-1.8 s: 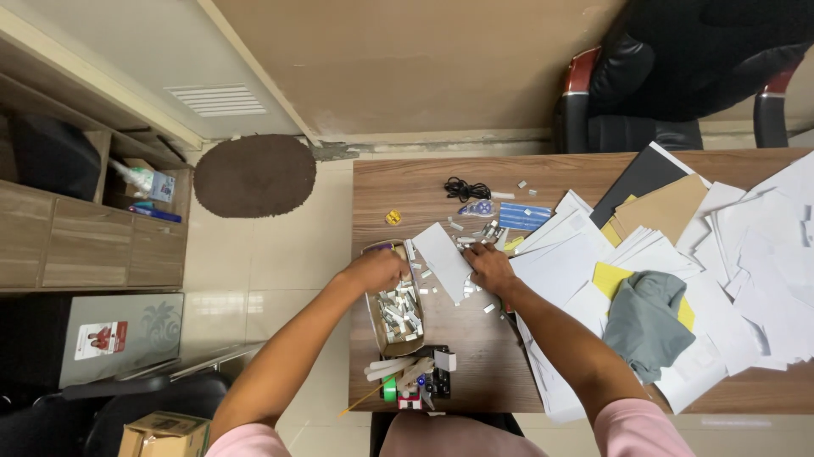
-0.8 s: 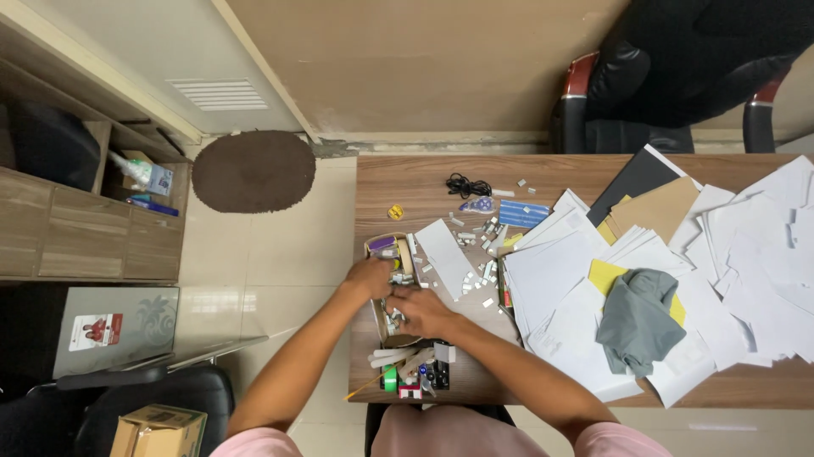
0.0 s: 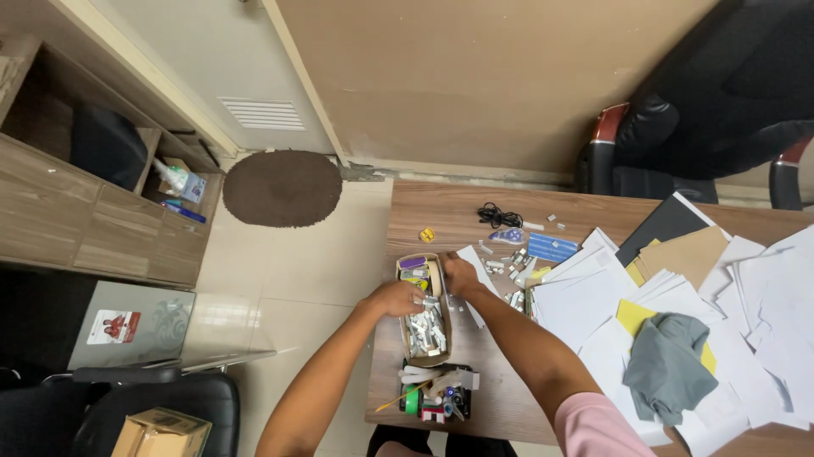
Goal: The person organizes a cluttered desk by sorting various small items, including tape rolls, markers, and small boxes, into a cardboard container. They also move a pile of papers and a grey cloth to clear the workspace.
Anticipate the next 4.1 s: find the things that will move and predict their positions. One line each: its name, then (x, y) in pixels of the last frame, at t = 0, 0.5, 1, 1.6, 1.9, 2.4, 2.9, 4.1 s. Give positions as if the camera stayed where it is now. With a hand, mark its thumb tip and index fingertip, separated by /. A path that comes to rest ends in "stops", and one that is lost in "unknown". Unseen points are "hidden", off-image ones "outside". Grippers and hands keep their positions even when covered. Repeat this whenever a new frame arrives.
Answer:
left hand: (421, 313)/(423, 301) (418, 279)/(423, 265) (459, 264)/(464, 250) (491, 291)/(485, 281) (488, 276)/(483, 266) (480, 287)/(484, 265) (390, 364)/(383, 361) (390, 317)/(395, 299)
right hand: (443, 275)/(439, 258) (458, 281)/(462, 271) (490, 296)/(493, 288) (504, 248)/(511, 236) (512, 249)/(512, 249) (483, 266)/(487, 259) (490, 310)/(491, 305) (481, 310)/(483, 305)

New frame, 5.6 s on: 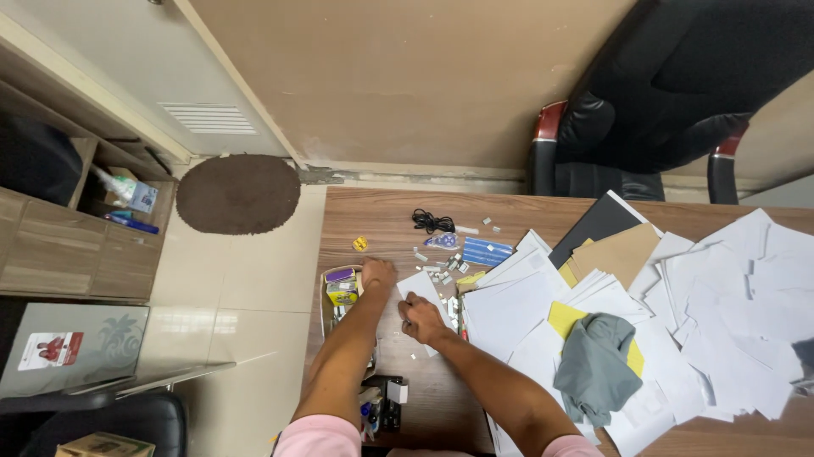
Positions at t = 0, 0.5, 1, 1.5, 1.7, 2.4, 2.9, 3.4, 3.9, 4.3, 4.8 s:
coiled black cable: (432, 222) (432, 222) (432, 222) (432, 222) (432, 222) (430, 206) (419, 279) (434, 394) (467, 397) stops
small green and white staple box: (459, 318) (459, 318) (459, 318) (459, 318) (459, 318) (459, 318) (459, 318) (459, 318) (471, 321) (480, 322) (492, 324)
stack of white paper sheets: (507, 312) (507, 312) (507, 312) (507, 312) (507, 312) (507, 312) (507, 312) (507, 312) (507, 312) (536, 324) (555, 314)
left hand: (387, 272)/(385, 268) (385, 281)/(391, 274) (342, 337)/(344, 323) (323, 325)/(327, 305) (325, 325)/(331, 305) (337, 327)/(344, 306) (339, 333)/(346, 311) (342, 331)/(345, 310) (351, 325)/(352, 309) (407, 344)/(402, 301) (493, 340)/(474, 314)
right hand: (406, 325)/(405, 314) (415, 301)/(417, 299) (346, 329)/(348, 323) (400, 296)/(399, 294) (443, 256)/(443, 256) (445, 214)/(445, 204) (425, 292)/(429, 285) (442, 409)/(451, 399) (473, 346)/(486, 306) (487, 363)/(491, 309) (516, 351)/(534, 314)

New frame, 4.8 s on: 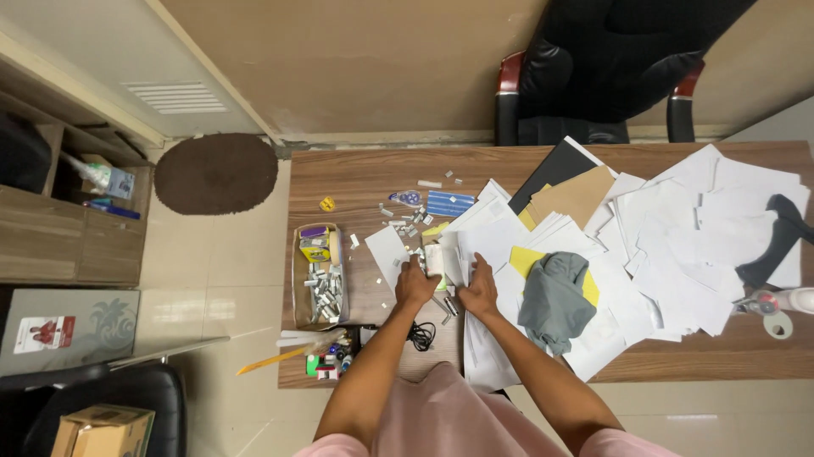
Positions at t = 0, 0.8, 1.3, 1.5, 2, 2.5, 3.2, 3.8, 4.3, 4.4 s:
small green and white staple box: (435, 263) (419, 267) (405, 270) (407, 271) (385, 269) (394, 303) (263, 274) (268, 290) (284, 283) (285, 283)
stack of white paper sheets: (491, 248) (490, 248) (479, 248) (473, 255) stops
left hand: (437, 278)/(420, 256) (423, 279)/(413, 251) (420, 288)/(399, 263) (417, 292)/(390, 255) (392, 282)/(366, 249) (403, 322)/(378, 279) (270, 298)/(252, 245) (274, 308)/(270, 266) (289, 301)/(285, 258) (290, 301)/(284, 258)
right hand: (462, 287)/(478, 252) (461, 290)/(473, 258) (448, 295)/(462, 262) (446, 292)/(458, 263) (419, 287)/(410, 279) (413, 272)/(407, 255) (314, 299)/(315, 290) (323, 293)/(332, 283) (308, 257)/(309, 252) (302, 259)/(306, 252)

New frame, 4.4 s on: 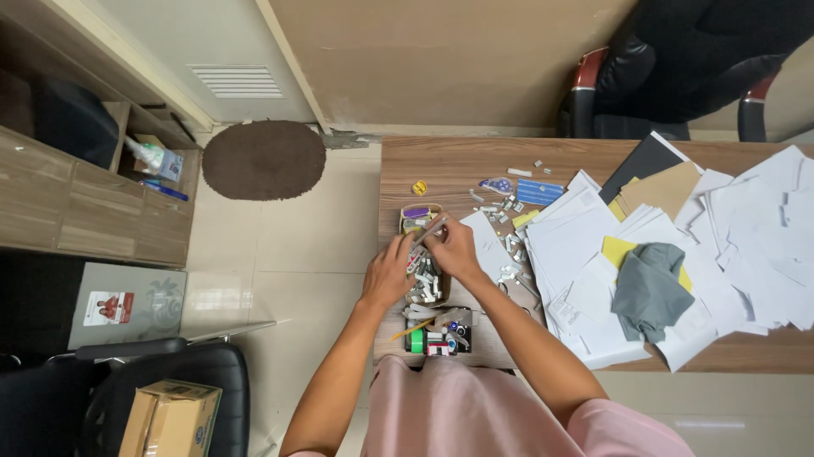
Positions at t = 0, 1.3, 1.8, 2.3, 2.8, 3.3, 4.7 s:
small green and white staple box: (413, 258) (382, 250) (389, 254) (408, 256) (398, 246) (392, 255) (410, 258)
left hand: (411, 276)/(411, 234) (390, 266)/(365, 228) (393, 264)/(379, 229) (410, 272)/(407, 230) (409, 260)/(400, 227) (404, 264)/(390, 246) (423, 264)/(407, 245)
right hand: (431, 236)/(432, 229) (420, 279)/(422, 271) (417, 279)/(412, 271) (431, 255)/(433, 229) (445, 230)/(440, 219) (431, 276)/(421, 267) (417, 258)/(412, 240)

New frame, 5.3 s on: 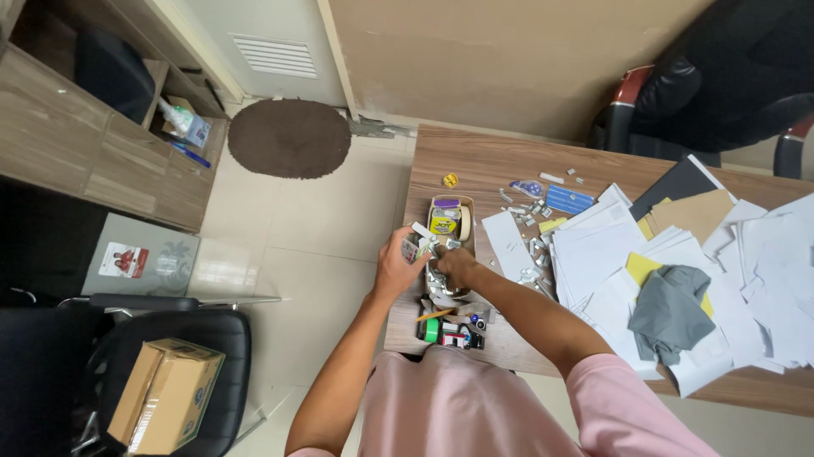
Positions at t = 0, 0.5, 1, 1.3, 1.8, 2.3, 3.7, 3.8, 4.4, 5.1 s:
small green and white staple box: (415, 246) (415, 246) (434, 252) (441, 253) (434, 245) (417, 244) (446, 246) (446, 246) (419, 239) (431, 245)
left hand: (427, 253)/(410, 227) (425, 255)/(413, 228) (440, 258)/(436, 231) (445, 262)/(444, 231) (447, 253)/(435, 210) (426, 253)/(411, 218) (452, 255)/(451, 216) (454, 256)/(452, 216) (432, 248)/(416, 212) (436, 255)/(430, 218)
right hand: (450, 282)/(435, 266) (451, 284)/(450, 278) (443, 244)/(443, 238) (461, 251)/(454, 240) (444, 230)/(440, 223) (434, 263)/(439, 230) (452, 239)/(459, 233) (452, 241)/(457, 236) (451, 275)/(455, 260) (442, 271)/(446, 263)

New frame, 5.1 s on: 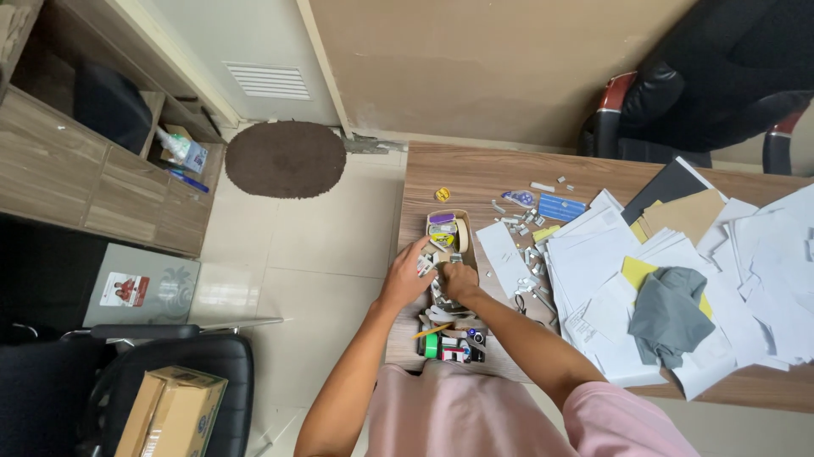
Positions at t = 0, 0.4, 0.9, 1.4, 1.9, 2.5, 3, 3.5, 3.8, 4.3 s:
small green and white staple box: (429, 261) (435, 258) (451, 262) (456, 260) (457, 261) (459, 264) (458, 262) (457, 260) (438, 247) (422, 255)
left hand: (435, 271)/(427, 235) (438, 273)/(432, 234) (457, 279)/(450, 235) (470, 277)/(458, 230) (470, 275)/(460, 233) (468, 275)/(456, 222) (471, 271)/(451, 218) (472, 266)/(446, 214) (451, 253)/(419, 208) (441, 255)/(416, 228)
right hand: (442, 285)/(446, 277) (456, 277)/(451, 266) (459, 254)/(459, 249) (464, 257)/(461, 245) (473, 257)/(468, 249) (470, 261)/(463, 249) (460, 258)/(459, 242) (468, 255)/(456, 241) (469, 224)/(471, 221) (440, 305)/(436, 266)

